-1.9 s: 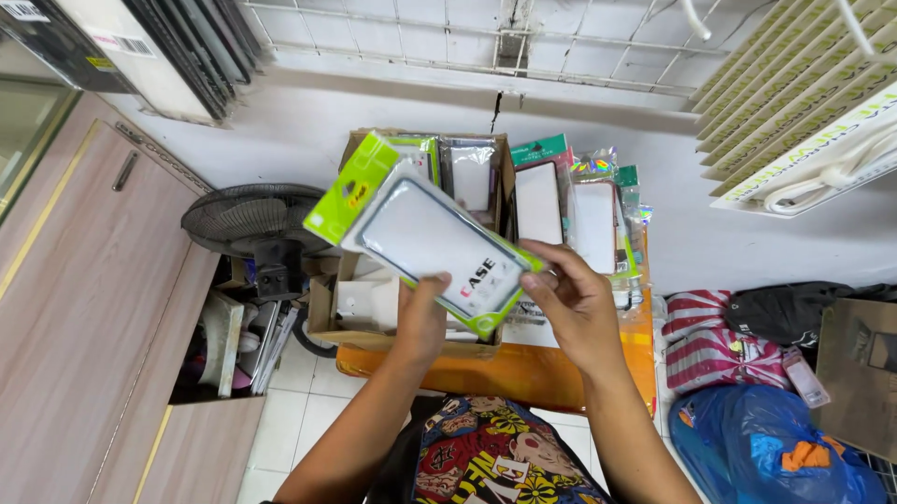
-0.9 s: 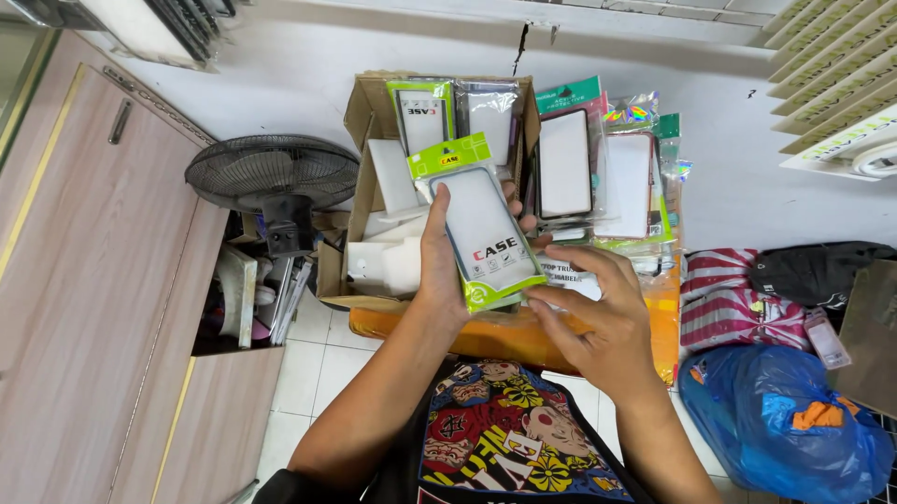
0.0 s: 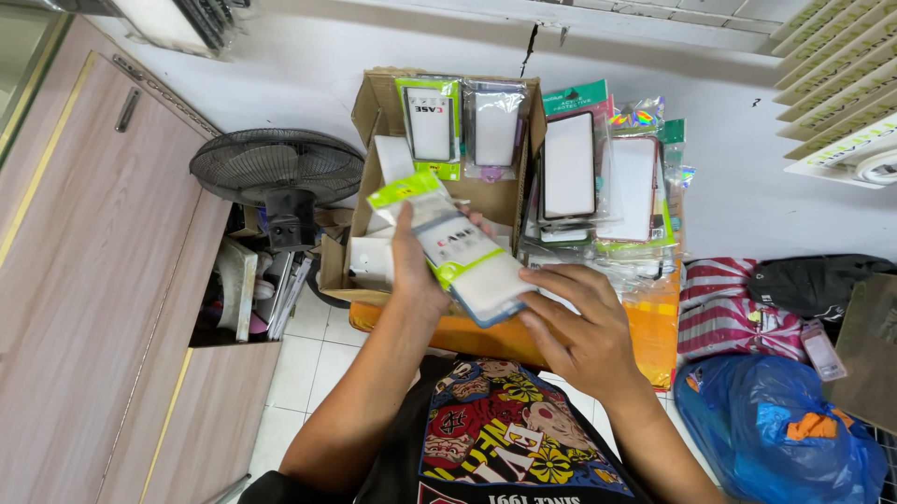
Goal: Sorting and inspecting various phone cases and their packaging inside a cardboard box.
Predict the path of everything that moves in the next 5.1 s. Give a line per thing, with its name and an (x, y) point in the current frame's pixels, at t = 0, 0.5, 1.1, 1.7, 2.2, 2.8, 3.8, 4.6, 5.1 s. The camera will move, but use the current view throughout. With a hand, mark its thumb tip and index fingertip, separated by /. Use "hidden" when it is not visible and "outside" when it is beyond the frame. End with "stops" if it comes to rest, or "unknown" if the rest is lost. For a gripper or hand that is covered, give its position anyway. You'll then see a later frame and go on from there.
blue-rimmed phone case: (472, 269) (372, 244) (465, 284) (483, 246) (542, 229) (557, 153) (581, 154) stops
green CASE packaging bag: (437, 234) (313, 211) (399, 218) (471, 230) (529, 215) (564, 138) (578, 143) stops
white foam insert: (481, 274) (466, 258) (435, 267) stops
navy-rimmed phone case: (495, 129) (495, 129) (495, 129) (495, 129) (495, 129) (495, 129) (477, 102) (492, 211) (493, 232)
clear bag with pink tab: (495, 136) (495, 136) (495, 136) (495, 136) (495, 136) (495, 136) (472, 126) (487, 201) (491, 224)
white foam insert: (495, 129) (495, 129) (495, 129) (495, 129) (495, 129) (495, 129) (478, 103) (487, 211) (489, 230)
left hand: (407, 203)/(462, 209) (263, 201)/(325, 178) (363, 191)/(425, 184) (484, 230)/(517, 200) (496, 250)/(491, 219) (436, 268)/(433, 228) (443, 268)/(444, 248) (469, 186)/(514, 169) (460, 193)/(515, 188)
right hand: (529, 315)/(522, 295) (498, 302)/(499, 258) (524, 327)/(520, 321) (517, 319)/(505, 301) (544, 254)/(566, 192) (559, 171)/(599, 120) (502, 140)/(506, 127) (551, 272)/(572, 267) (548, 276)/(569, 269)

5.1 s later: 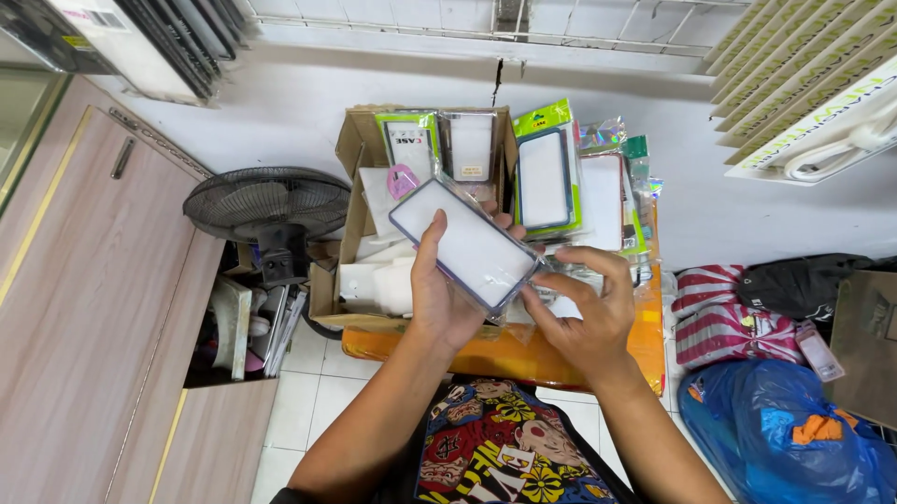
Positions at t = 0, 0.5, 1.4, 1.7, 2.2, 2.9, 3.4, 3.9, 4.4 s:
navy-rimmed phone case: (464, 245) (464, 248) (346, 240) (358, 250) (443, 272) (497, 269) (517, 281) (541, 162) (545, 170)
clear bag with pink tab: (455, 235) (457, 241) (281, 231) (300, 240) (400, 251) (489, 261) (512, 274) (540, 151) (546, 158)
white foam insert: (464, 245) (464, 248) (521, 231) (428, 279) (423, 274) (413, 266) stops
left hand: (437, 214)/(489, 207) (445, 217)/(493, 212) (260, 219)/(311, 196) (273, 226)/(320, 202) (380, 224)/(430, 217) (495, 257)/(523, 254) (517, 292)/(520, 288) (471, 275)/(464, 228) (433, 300)/(430, 260)
right hand: (526, 286)/(544, 278) (526, 291)/(529, 278) (568, 292)/(575, 248) (483, 327)/(472, 289) (499, 323)/(486, 295) (529, 323)/(525, 320) (536, 292)/(548, 238) (554, 169)/(570, 130) (477, 147)/(473, 110)

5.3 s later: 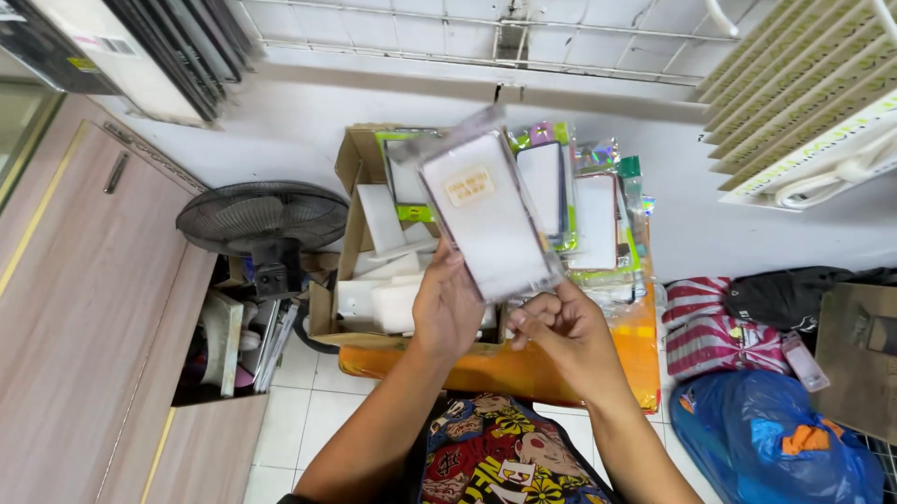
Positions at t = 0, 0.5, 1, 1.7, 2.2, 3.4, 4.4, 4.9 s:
purple-rimmed clear phone case: (488, 217) (500, 249) (460, 258) (469, 276) (482, 326) (330, 278) (472, 342) (481, 287)
clear bag with holographic header: (484, 207) (496, 237) (450, 245) (454, 257) (386, 239) (212, 260) (363, 250) (474, 273)
white foam insert: (488, 217) (501, 250) (461, 260) (470, 278) (483, 329) (484, 255) (459, 319) (459, 319)
left hand: (465, 259)/(475, 216) (510, 253)/(509, 222) (432, 238)/(483, 203) (440, 237)/(482, 217) (352, 210)/(396, 192) (221, 263)/(251, 225) (348, 246)/(383, 229) (467, 262)/(506, 248)
right hand: (522, 319)/(520, 284) (562, 310)/(566, 283) (563, 355)/(558, 349) (524, 337)/(527, 329) (537, 372)/(551, 367) (530, 322)/(528, 276) (519, 381)/(508, 374) (501, 351)/(485, 328)

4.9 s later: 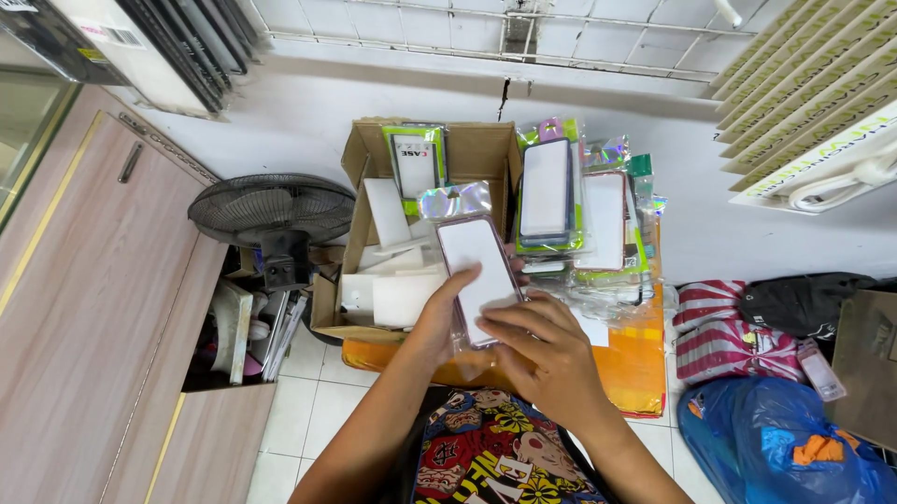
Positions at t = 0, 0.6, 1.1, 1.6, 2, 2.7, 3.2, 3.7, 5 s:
purple-rimmed clear phone case: (479, 280) (596, 256) (618, 208) stops
clear bag with holographic header: (472, 266) (598, 238) (618, 197) (616, 190) stops
dark gray-rimmed phone case: (416, 165) (416, 165) (416, 165) (416, 165) (428, 168) (459, 206) (479, 227) (431, 268) (474, 295)
green CASE packaging bag: (416, 171) (416, 171) (416, 171) (416, 171) (433, 175) (454, 195) (465, 234) (408, 280) (423, 265)
white foam insert: (416, 165) (416, 165) (416, 165) (416, 165) (427, 168) (460, 205) (481, 224) (432, 266) (476, 300)
left hand: (467, 255)/(507, 243) (506, 295)/(489, 243) (465, 276)/(471, 259) (445, 193)/(432, 165) (413, 166)/(419, 129) (446, 266)/(428, 244) (436, 284)/(462, 241) (416, 226)/(471, 216) (423, 238)/(461, 244)
right hand: (498, 345)/(482, 321) (603, 264)/(608, 244) (624, 215)/(655, 184) (629, 214)/(674, 193) (653, 285)/(680, 265) (543, 304)/(553, 271) (527, 302)/(523, 291) (531, 329)/(525, 314) (528, 325)/(514, 313)

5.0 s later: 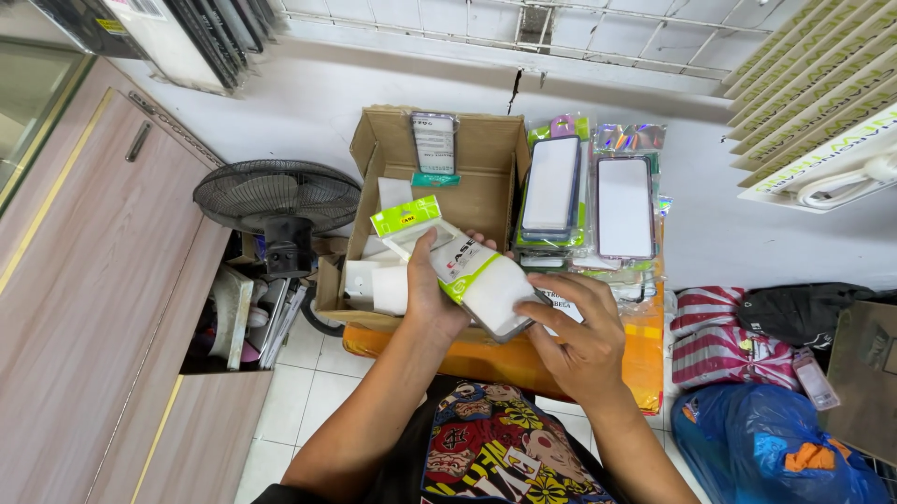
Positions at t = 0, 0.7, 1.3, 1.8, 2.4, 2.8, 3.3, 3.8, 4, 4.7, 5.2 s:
dark gray-rimmed phone case: (486, 284) (354, 254) (455, 295) (524, 270) (514, 302) (663, 196) (625, 200) stops
green CASE packaging bag: (437, 252) (267, 232) (401, 251) (434, 249) (502, 286) (662, 181) (630, 184) stops
white foam insert: (491, 288) (461, 258) (428, 267) (404, 275) stops
dark purple-rimmed phone case: (435, 144) (435, 144) (435, 144) (435, 144) (435, 144) (435, 144) (435, 144) (437, 170) (438, 182) (469, 282) (478, 271)
clear bag with teal header: (435, 150) (435, 150) (435, 150) (435, 150) (435, 150) (435, 150) (435, 150) (458, 171) (453, 180) (469, 268) (478, 257)
white foam insert: (435, 144) (435, 144) (435, 144) (435, 144) (435, 144) (435, 144) (435, 144) (435, 171) (436, 184) (469, 282) (479, 271)
left hand: (433, 228)/(471, 236) (258, 220)/(303, 200) (393, 229)/(436, 226) (436, 238)/(465, 235) (528, 295)/(547, 256) (483, 256)/(480, 220) (473, 156)/(469, 131) (451, 167)/(459, 154) (438, 184)/(430, 172) (476, 263)/(492, 244) (484, 237)/(521, 236)
right hand: (536, 319)/(523, 306) (493, 314)/(495, 261) (496, 334)/(480, 305) (571, 315)/(549, 297) (539, 297)/(540, 260) (674, 196)/(721, 159) (650, 203)/(698, 176) (707, 287)/(717, 277) (653, 296)/(660, 287) (516, 335)/(512, 303) (544, 322)/(546, 297)

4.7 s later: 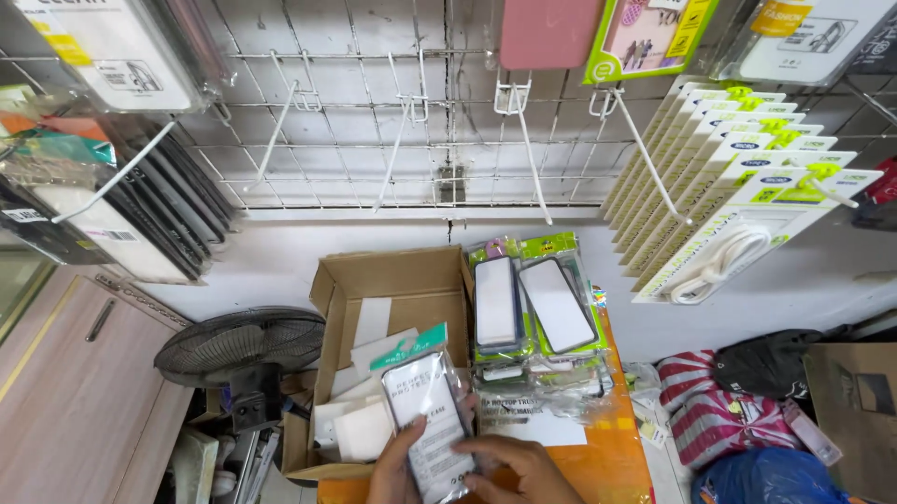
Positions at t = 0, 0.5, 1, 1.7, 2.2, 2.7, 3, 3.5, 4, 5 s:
dark purple-rimmed phone case: (429, 424) (435, 411) (436, 377) (442, 380) (455, 424) (459, 416) (423, 407) (329, 430) (420, 433) (466, 409)
clear bag with teal header: (425, 410) (430, 398) (428, 365) (431, 371) (417, 371) (426, 379) (396, 378) (284, 408) (379, 392) (463, 403)
white foam insert: (429, 424) (435, 411) (434, 379) (438, 384) (450, 429) (456, 427) (456, 439) (402, 421) (326, 464) (326, 464)
left hand: (419, 415)/(434, 388) (420, 390)/(457, 376) (384, 353)/(446, 345) (388, 353)/(441, 347) (372, 353)/(423, 346) (377, 360)/(425, 362) (347, 362)/(392, 358) (215, 408)/(277, 381) (315, 384)/(367, 365) (449, 405)/(456, 388)
right hand: (470, 484)/(460, 449) (494, 462)/(490, 436) (489, 454)/(476, 430) (490, 445)/(496, 438) (489, 489)/(498, 484) (489, 477)/(482, 463) (504, 494)/(496, 474) (436, 479)/(427, 423) (450, 503)/(431, 482) (473, 441)/(472, 389)

